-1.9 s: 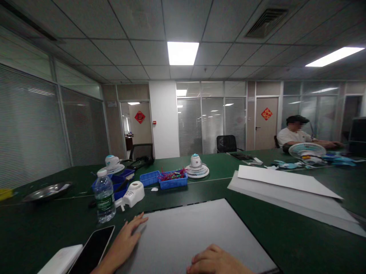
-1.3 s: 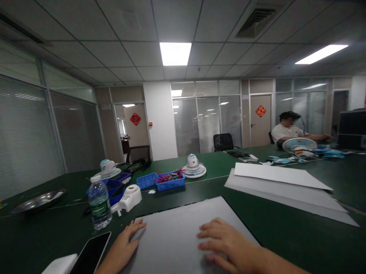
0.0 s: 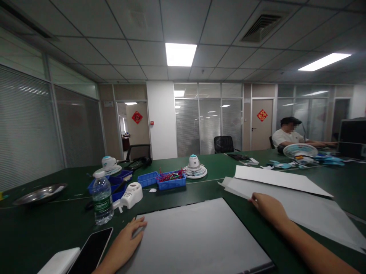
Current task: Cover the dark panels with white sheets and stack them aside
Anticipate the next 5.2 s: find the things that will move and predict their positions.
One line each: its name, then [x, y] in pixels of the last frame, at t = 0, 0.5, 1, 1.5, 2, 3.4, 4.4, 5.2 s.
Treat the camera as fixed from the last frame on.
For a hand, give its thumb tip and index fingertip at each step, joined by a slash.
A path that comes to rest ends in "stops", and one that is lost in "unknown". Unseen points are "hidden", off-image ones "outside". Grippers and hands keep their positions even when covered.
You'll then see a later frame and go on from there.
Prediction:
translucent grey sheet: [192, 236] [144, 242] hidden hidden hidden hidden hidden hidden
translucent grey sheet: [280, 207] [212, 232] [197, 236] [186, 235] [183, 235] [140, 246] hidden hidden
translucent grey sheet: [297, 204] [297, 204] [297, 204] [297, 204] [297, 204] [213, 232] [184, 237] [191, 234]
left hand: [143, 232]/[148, 223] [144, 230]/[147, 224] [146, 230]/[146, 220] [141, 235]/[145, 219] [138, 238]/[147, 222] [144, 227]/[145, 219] [141, 235]/[146, 219] [145, 231]/[147, 221]
right hand: [253, 200]/[254, 203] outside/[197, 266] [212, 239]/[211, 238] [212, 264]/[201, 247] [218, 259]/[204, 240] outside/[196, 267] [213, 247]/[207, 241] [250, 197]/[254, 191]

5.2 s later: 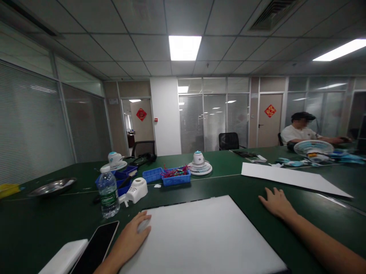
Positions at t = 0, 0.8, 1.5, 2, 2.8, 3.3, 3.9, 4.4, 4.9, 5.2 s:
dark glossy panel: hidden hidden hidden hidden hidden hidden [202, 260] [204, 250] [227, 210] [258, 209]
translucent grey sheet: [197, 232] [198, 223] [169, 243] [132, 252] hidden hidden hidden hidden hidden hidden
opaque white sheet: [292, 178] [288, 181] [272, 225] [232, 231] [190, 237] [193, 237] [192, 234] [190, 230] [188, 221] [246, 182]
left hand: [149, 227]/[151, 216] [151, 225]/[153, 215] [146, 227]/[148, 217] [149, 223]/[150, 217] [140, 232]/[147, 215] [146, 230]/[149, 216] [140, 228]/[149, 215] [152, 231]/[154, 214] [149, 230]/[144, 206] [148, 231]/[144, 207]
right hand: [258, 194]/[263, 187] [261, 188]/[266, 187] [234, 218]/[231, 220] unknown

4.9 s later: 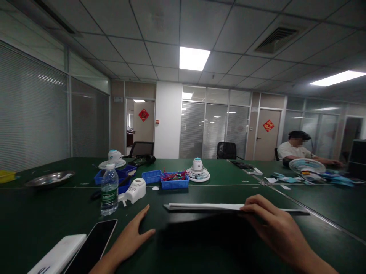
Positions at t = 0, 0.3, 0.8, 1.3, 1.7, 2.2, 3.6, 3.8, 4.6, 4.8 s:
dark glossy panel: [229, 215] [255, 217] [283, 215] [283, 217] [265, 220] [199, 247] [155, 220] [149, 223] [205, 241] [205, 241]
translucent grey sheet: hidden hidden hidden hidden hidden hidden [215, 240] [202, 238] stops
translucent grey sheet: hidden hidden hidden hidden hidden [285, 206] [285, 206] [285, 206] [266, 206] [264, 206]
opaque white sheet: [223, 207] [251, 190] [359, 215] [351, 215] [300, 199] stops
left hand: [152, 229]/[148, 206] [152, 230]/[147, 207] [152, 228]/[148, 208] [151, 227]/[148, 209] [152, 225]/[149, 209] [154, 220]/[156, 213] [161, 225]/[160, 219] [158, 232]/[157, 214] [158, 233]/[159, 219] [159, 233]/[159, 219]
right hand: [246, 214]/[240, 210] [271, 198]/[267, 196] [272, 186]/[271, 187] [268, 185]/[262, 182] [263, 197]/[254, 190] [214, 272]/[204, 256] outside [218, 245]/[211, 238] unknown

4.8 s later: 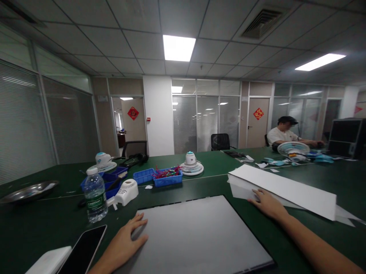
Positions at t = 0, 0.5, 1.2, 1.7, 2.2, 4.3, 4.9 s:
translucent grey sheet: [193, 232] [192, 234] [132, 252] hidden hidden hidden hidden
translucent grey sheet: [252, 193] [249, 185] [189, 229] [187, 234] [188, 228] [219, 261] [219, 261]
opaque white sheet: [287, 188] [287, 188] [287, 188] [287, 188] [287, 188] [162, 237] [172, 233]
left hand: [146, 235]/[147, 220] [144, 233]/[145, 219] [144, 227]/[145, 219] [145, 232]/[144, 215] [144, 232]/[145, 217] [129, 213]/[138, 212] [139, 228]/[138, 211]
right hand: [250, 197]/[253, 193] [251, 189]/[253, 193] [199, 262]/[197, 247] outside/[184, 265] outside/[182, 263] [222, 256]/[227, 250] [232, 250]/[229, 242]

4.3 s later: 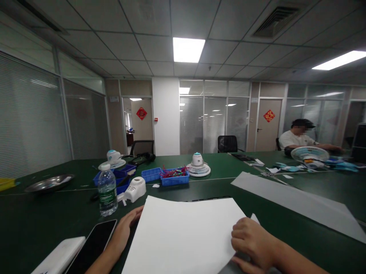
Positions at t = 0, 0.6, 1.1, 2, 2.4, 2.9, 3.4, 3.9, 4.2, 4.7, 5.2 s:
dark glossy panel: hidden hidden hidden hidden hidden hidden [207, 266] [204, 246] [206, 247] [226, 221] [283, 214]
translucent grey sheet: [297, 199] [297, 199] [298, 201] [215, 230] [196, 232] [194, 232] [200, 232] [199, 222] [201, 222] [228, 210] hidden
opaque white sheet: [186, 234] [188, 233] [198, 232] [186, 237] [193, 235] [194, 234] [200, 233] [199, 224] [201, 225] [227, 211] outside
left hand: [141, 210]/[149, 209] [150, 225]/[148, 208] [151, 226]/[153, 213] [151, 218]/[153, 213] [152, 228]/[151, 211] [150, 230]/[154, 214] [148, 216]/[152, 211] [154, 229]/[158, 217] [154, 230]/[158, 217] [147, 221]/[141, 204] [145, 220]/[139, 204]
right hand: [235, 263]/[241, 257] [248, 257]/[242, 249] [276, 203]/[279, 202] [218, 268]/[223, 268] unknown

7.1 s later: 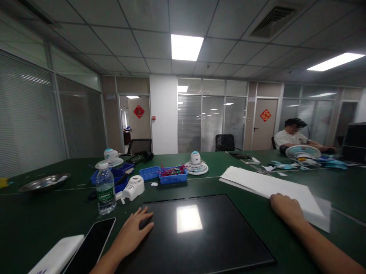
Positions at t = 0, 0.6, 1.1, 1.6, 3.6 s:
dark glossy panel: [193, 232] [170, 241] [206, 198] [192, 197] hidden
translucent grey sheet: hidden [210, 213] [189, 231] [187, 229] hidden
opaque white sheet: [274, 188] [274, 188] [274, 188] [274, 188] [190, 227]
left hand: [153, 222]/[153, 213] [144, 211]/[149, 210] [144, 231]/[151, 210] [148, 224]/[151, 213] [144, 219]/[145, 209]

